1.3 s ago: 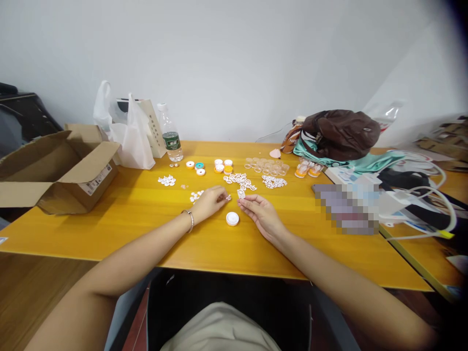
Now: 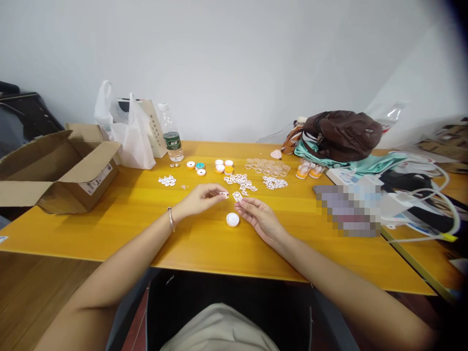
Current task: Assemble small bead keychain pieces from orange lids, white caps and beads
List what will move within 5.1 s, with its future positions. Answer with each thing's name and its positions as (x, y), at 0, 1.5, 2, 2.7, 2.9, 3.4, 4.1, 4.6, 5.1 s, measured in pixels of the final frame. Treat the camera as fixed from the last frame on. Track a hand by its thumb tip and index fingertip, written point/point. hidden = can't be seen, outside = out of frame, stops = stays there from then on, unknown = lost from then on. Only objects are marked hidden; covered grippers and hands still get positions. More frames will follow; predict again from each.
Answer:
white dotted tile: (237, 196) (231, 209) (236, 199) (235, 201) (233, 202) (231, 212) (232, 214) (234, 214) (235, 216)
left hand: (224, 197)/(226, 195) (227, 209)/(235, 206) (230, 202)/(234, 189) (235, 203)/(235, 202) (236, 207)/(236, 202) (233, 215)/(235, 214) (232, 217)/(233, 218) (235, 178)/(234, 178) (253, 164)/(252, 158)
right hand: (243, 203)/(243, 200) (235, 213)/(232, 212) (240, 204)/(236, 204) (237, 205)/(236, 207) (236, 206)/(235, 209) (231, 227)/(230, 217) (231, 226)/(229, 217) (233, 226)/(230, 217) (235, 230)/(231, 219)

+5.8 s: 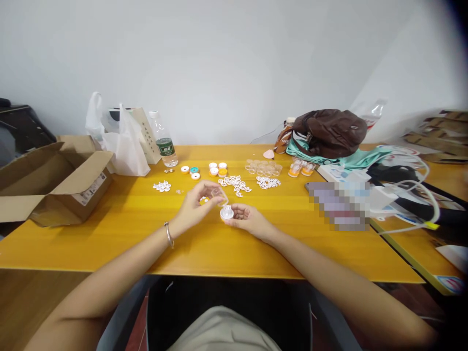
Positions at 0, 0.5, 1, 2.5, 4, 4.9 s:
clear plastic dome: (222, 196) (224, 203) stops
left hand: (221, 198)/(220, 189) (226, 208)/(224, 196) (227, 211)/(227, 199) (227, 207)/(229, 194) (220, 198)/(230, 199) (223, 201)/(230, 196)

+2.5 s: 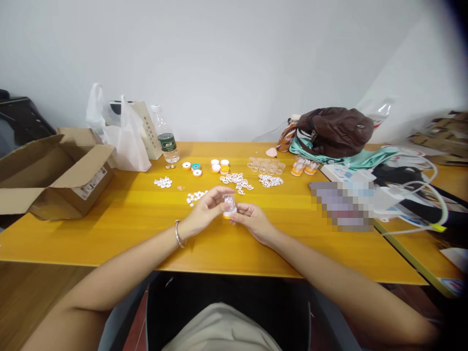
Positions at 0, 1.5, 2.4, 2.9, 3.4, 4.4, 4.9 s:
left hand: (230, 204)/(233, 191) (223, 195)/(233, 196) (226, 198)/(233, 193) (231, 211)/(238, 204) (228, 209)/(234, 197) (233, 205)/(235, 197) (231, 209)/(238, 199)
right hand: (229, 216)/(226, 212) (230, 216)/(225, 211) (229, 215)/(225, 207) (232, 215)/(229, 213) (236, 211)/(227, 212) (239, 203)/(231, 207) (240, 202)/(228, 213)

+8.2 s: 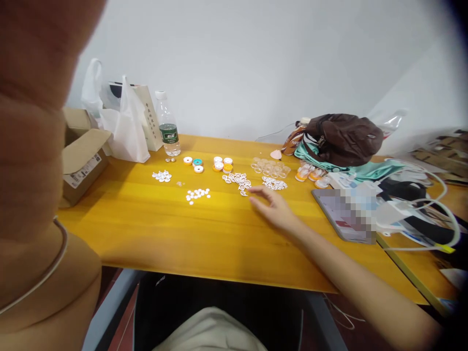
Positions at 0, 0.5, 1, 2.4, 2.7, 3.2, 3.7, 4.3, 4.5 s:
round white cap with center hole: (199, 169) (199, 169) (199, 169) (200, 168) (214, 177) (229, 215) stops
right hand: (261, 192)/(259, 185) (235, 225)/(227, 214) (231, 233)/(222, 214) (237, 229)/(231, 208) (237, 229)/(232, 208) (237, 230)/(230, 208) (236, 229)/(231, 208) (233, 225)/(229, 210) (232, 226)/(229, 214)

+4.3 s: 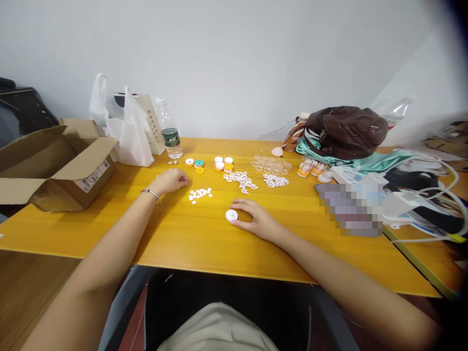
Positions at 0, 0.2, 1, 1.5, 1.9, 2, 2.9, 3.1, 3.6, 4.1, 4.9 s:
left hand: (185, 183)/(186, 185) (185, 183)/(185, 186) (235, 212)/(235, 215) (236, 217)/(236, 214) (235, 218)/(234, 217) (236, 218)/(234, 217) (232, 217)/(232, 216) (231, 217)/(233, 216) (231, 219)/(233, 213) (228, 222)/(237, 217) (225, 223)/(235, 218)
right hand: (234, 222)/(230, 208) (234, 223)/(230, 212) (237, 216)/(237, 216) (238, 214)/(237, 217) (236, 215)/(236, 218) (236, 215)/(236, 219) (234, 221)/(234, 214) (234, 222)/(234, 214) (236, 222)/(234, 211) (236, 222)/(233, 216) (236, 222)/(232, 219)

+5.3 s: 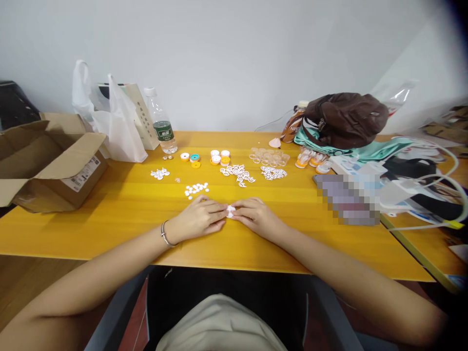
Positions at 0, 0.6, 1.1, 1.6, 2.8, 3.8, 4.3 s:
left hand: (223, 223)/(232, 214) (224, 221)/(232, 215) (204, 189)/(202, 189) (204, 190)/(202, 192) (224, 219)/(229, 218) unknown

